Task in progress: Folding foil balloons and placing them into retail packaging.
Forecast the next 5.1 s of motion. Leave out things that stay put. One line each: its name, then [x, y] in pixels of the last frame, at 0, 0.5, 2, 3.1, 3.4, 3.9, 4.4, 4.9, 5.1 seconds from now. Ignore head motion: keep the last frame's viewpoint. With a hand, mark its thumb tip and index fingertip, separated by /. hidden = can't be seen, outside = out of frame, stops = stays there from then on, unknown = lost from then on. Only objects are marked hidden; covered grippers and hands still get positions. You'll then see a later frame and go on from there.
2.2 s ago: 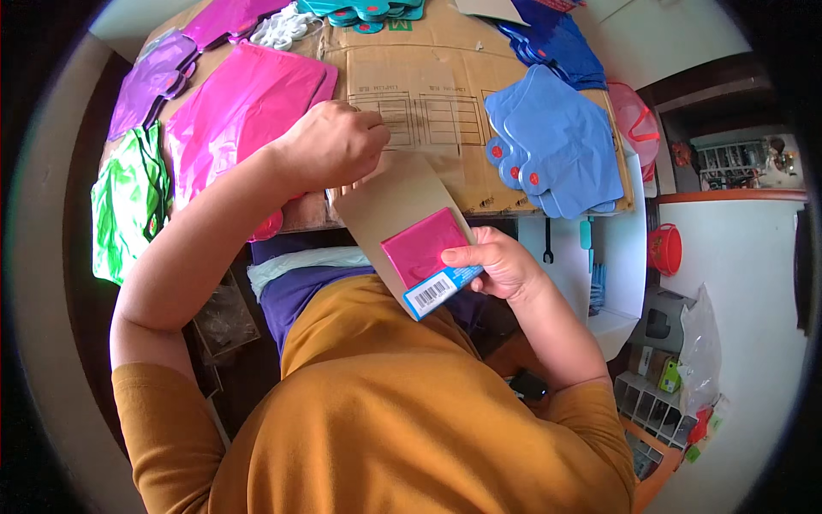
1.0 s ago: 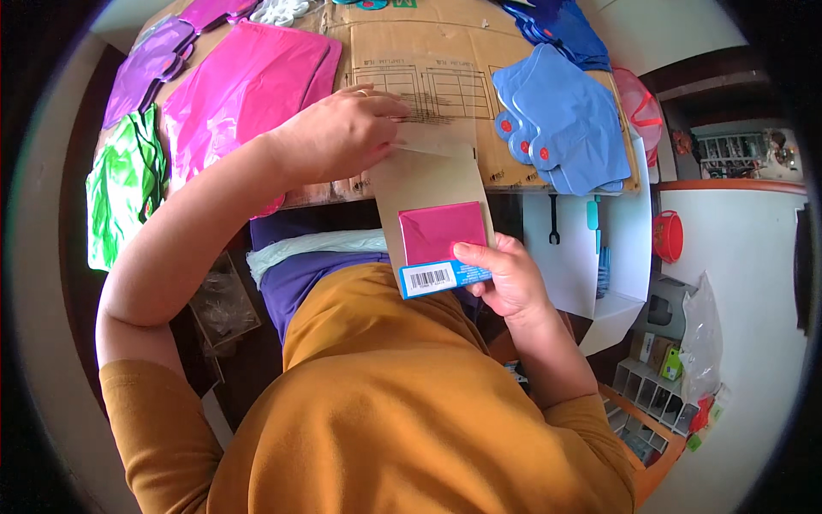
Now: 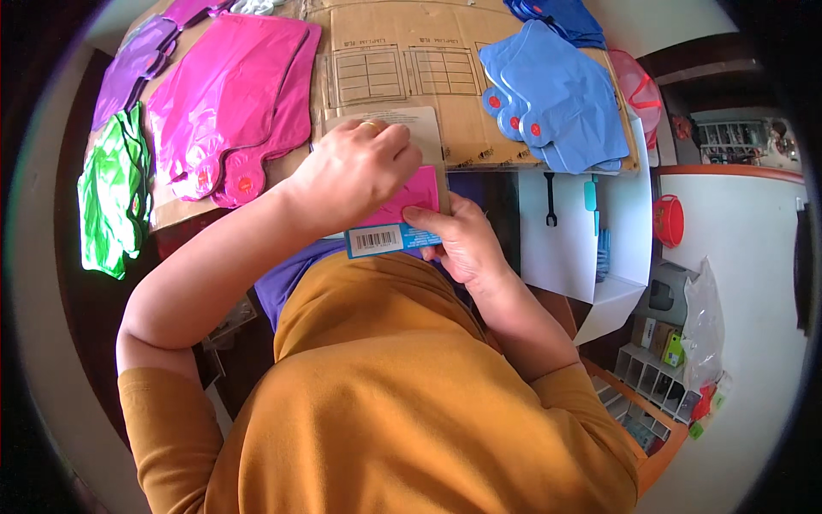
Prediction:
backing card with folded pink balloons: [401, 186] [395, 183] [390, 140] [394, 144] [394, 141] [387, 135] [388, 137] [380, 132] [384, 127]
left hand: [392, 170]/[392, 163] [366, 190]/[391, 167] [386, 182]/[403, 178] [364, 191]/[384, 187] [360, 187]/[375, 191] [373, 197]/[378, 191] [367, 196]/[370, 194] [365, 193]/[370, 192] [368, 195]/[375, 199]
right hand: [407, 208]/[406, 203] [402, 206]/[400, 197] [431, 192]/[420, 168] [436, 187]/[422, 191] [433, 181]/[421, 196] [434, 175]/[423, 194] [434, 182]/[425, 193] [425, 184]/[412, 192] [423, 189]/[415, 195]

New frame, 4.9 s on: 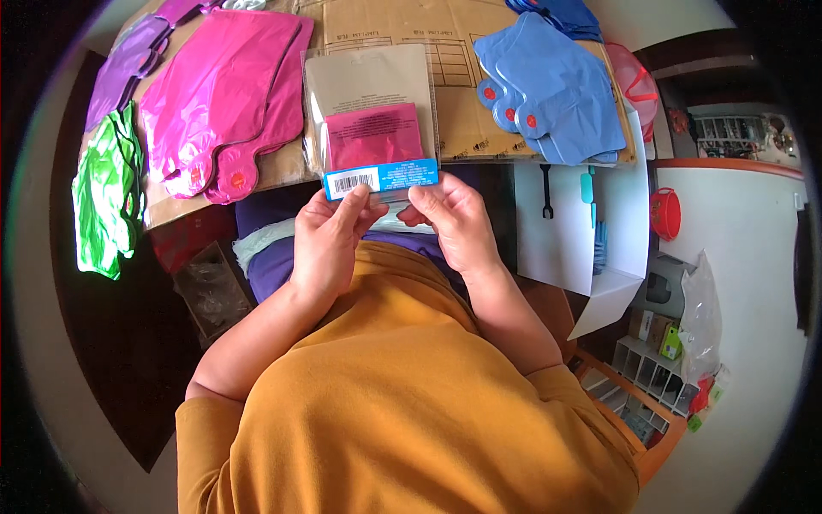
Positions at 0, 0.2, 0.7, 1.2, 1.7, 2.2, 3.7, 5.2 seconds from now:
backing card with folded pink balloons: [374, 125] [377, 119] [386, 118] [398, 118] [386, 122] [395, 123] [380, 137] [385, 127]
clear plastic packaging sleeve: [371, 118] [375, 116] [385, 115] [398, 115] [386, 119] [395, 123] [380, 137] [386, 130]
left hand: [359, 187]/[364, 185] [362, 188]/[370, 192] [366, 183]/[335, 195] [393, 133]/[401, 93] [354, 210]/[332, 203] [366, 191]/[376, 198] [362, 46]/[357, 44] [361, 66]/[369, 46]

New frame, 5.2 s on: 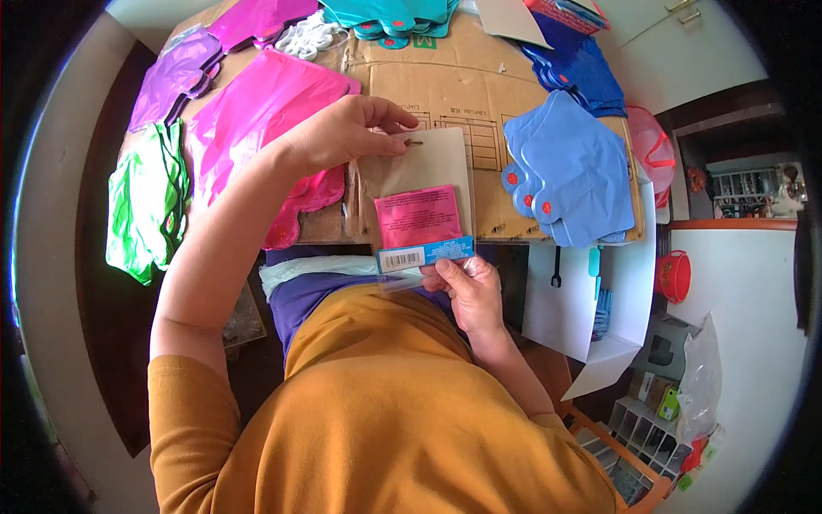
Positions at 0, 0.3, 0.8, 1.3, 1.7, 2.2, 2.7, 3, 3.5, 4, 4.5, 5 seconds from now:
backing card with folded pink balloons: [417, 202] [416, 200] [422, 203] [416, 195] [418, 191] [419, 192] [416, 190] [422, 186] [423, 182] [417, 177] [419, 181] [411, 164]
clear plastic packaging sleeve: [417, 204] [416, 203] [422, 206] [416, 197] [418, 194] [419, 195] [416, 192] [422, 189] [423, 184] [417, 177] [419, 181] [411, 167]
left hand: [402, 142]/[412, 119] [397, 139]/[403, 119] [400, 197]/[427, 177] [399, 251]/[416, 223] [423, 251]/[437, 210] [429, 256]/[458, 210] [412, 267]/[430, 241] [414, 250]/[436, 234] [412, 246]/[441, 226] [437, 261]/[462, 213] [431, 247]/[456, 178] [426, 235]/[427, 204]
right hand: [441, 261]/[434, 257] [439, 258]/[432, 256] [434, 259]/[423, 257] [437, 256]/[427, 258] [446, 254]/[429, 257] [449, 253]/[434, 260] [448, 250]/[439, 265] [449, 248]/[446, 265] [449, 247]/[447, 269] [459, 243]/[444, 267] [449, 250]/[442, 265] [539, 90]/[540, 94]

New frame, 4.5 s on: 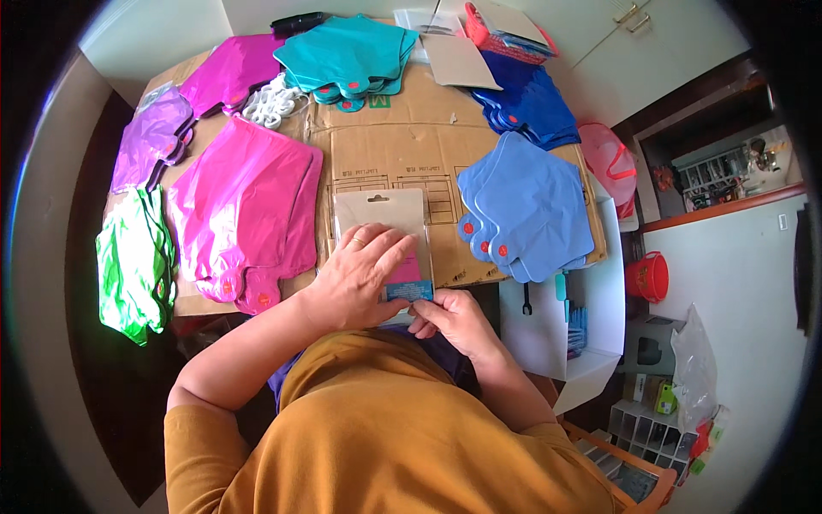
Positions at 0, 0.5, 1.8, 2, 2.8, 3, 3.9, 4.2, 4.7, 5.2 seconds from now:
thin translucent straw: hidden hidden [446, 302] [433, 307] [407, 238] [408, 240] [410, 228] stops
left hand: [399, 300]/[414, 237] [394, 290]/[391, 263] [377, 291]/[381, 280] [376, 287]/[381, 277] [378, 288]/[392, 275] [378, 289]/[392, 276] [372, 281]/[396, 269] [366, 283]/[395, 269] [365, 283]/[395, 269] [347, 295]/[378, 287]
right hand: [417, 299]/[412, 313] [487, 139]/[489, 141] [478, 320]/[482, 313] [463, 322]/[466, 318] [422, 272]/[434, 260] [433, 288]/[434, 270] [443, 289]/[445, 282] [438, 292]/[441, 283] [429, 316]/[433, 315] [492, 328]/[493, 320]

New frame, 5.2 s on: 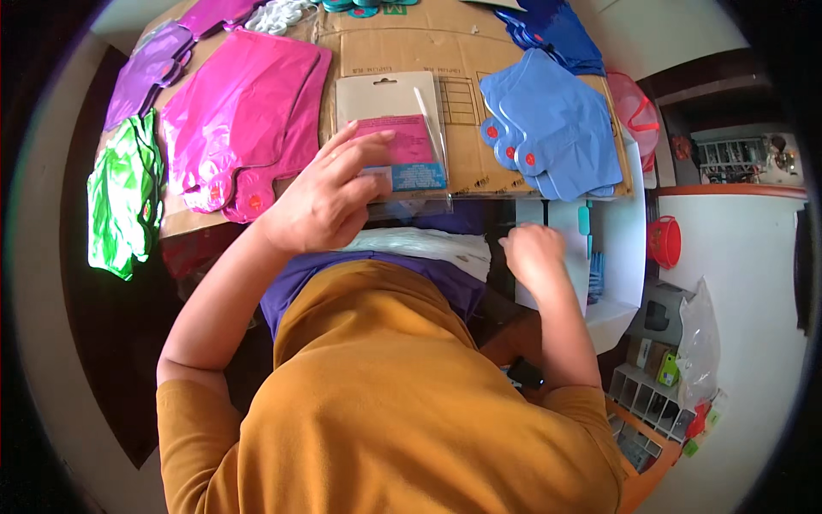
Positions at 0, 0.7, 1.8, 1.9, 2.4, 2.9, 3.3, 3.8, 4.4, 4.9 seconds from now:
backing card with folded pink balloons: [392, 132] [384, 128] [392, 179] [393, 181] [388, 161] [392, 142] [636, 178] hidden hidden hidden
clear plastic packaging sleeve: [392, 135] [384, 128] [392, 179] [393, 181] [388, 161] [392, 142] [636, 178] hidden hidden hidden
thin translucent straw: [426, 121] [417, 110] [421, 178] [422, 181] [438, 151] [448, 133] hidden hidden hidden hidden
left hand: [354, 197]/[390, 184] [361, 180]/[376, 158] [403, 192]/[412, 164] [401, 193]/[411, 167] [370, 201]/[362, 195] [372, 182]/[364, 177] [343, 172]/[361, 151] [323, 210]/[334, 202] [303, 233]/[308, 224] [220, 189]/[221, 158]
right hand: [513, 256]/[514, 248] [433, 165]/[464, 177] [417, 221]/[410, 225] [418, 220]/[411, 230] [436, 209]/[421, 214] [448, 208]/[434, 192] [607, 213]/[600, 209] [593, 275]/[590, 269] [647, 248]/[645, 238] [366, 110]/[353, 104]

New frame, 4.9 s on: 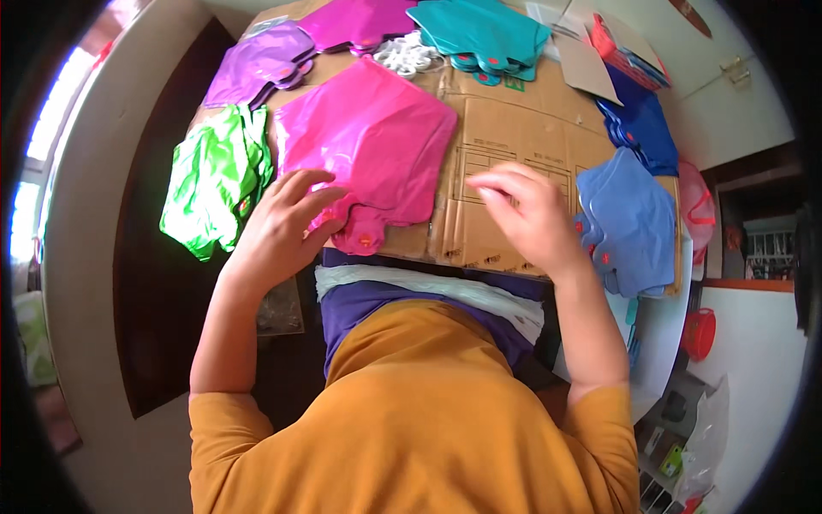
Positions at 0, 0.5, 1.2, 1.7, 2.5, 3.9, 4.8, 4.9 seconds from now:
flat pink foil balloon: [360, 135] [361, 133] [359, 117] [435, 29] [514, 154] [490, 142] stops
flat green foil balloon: [213, 177] [213, 177] [213, 177] [213, 177] [213, 177] [209, 177] [204, 165] [208, 160]
left hand: [334, 218]/[343, 190] [328, 237]/[347, 212] [346, 177]/[347, 160] [349, 194]/[343, 151] [234, 216]/[228, 188] [234, 239]/[236, 220] [215, 192]/[202, 184] [224, 207]/[219, 200]
right hand: [487, 191]/[477, 181] [401, 196]/[398, 183] [362, 182]/[363, 176] [488, 13]/[492, 18] [510, 252]/[520, 208] [255, 203]/[243, 207] [228, 189]/[238, 182] [232, 178]/[242, 175]

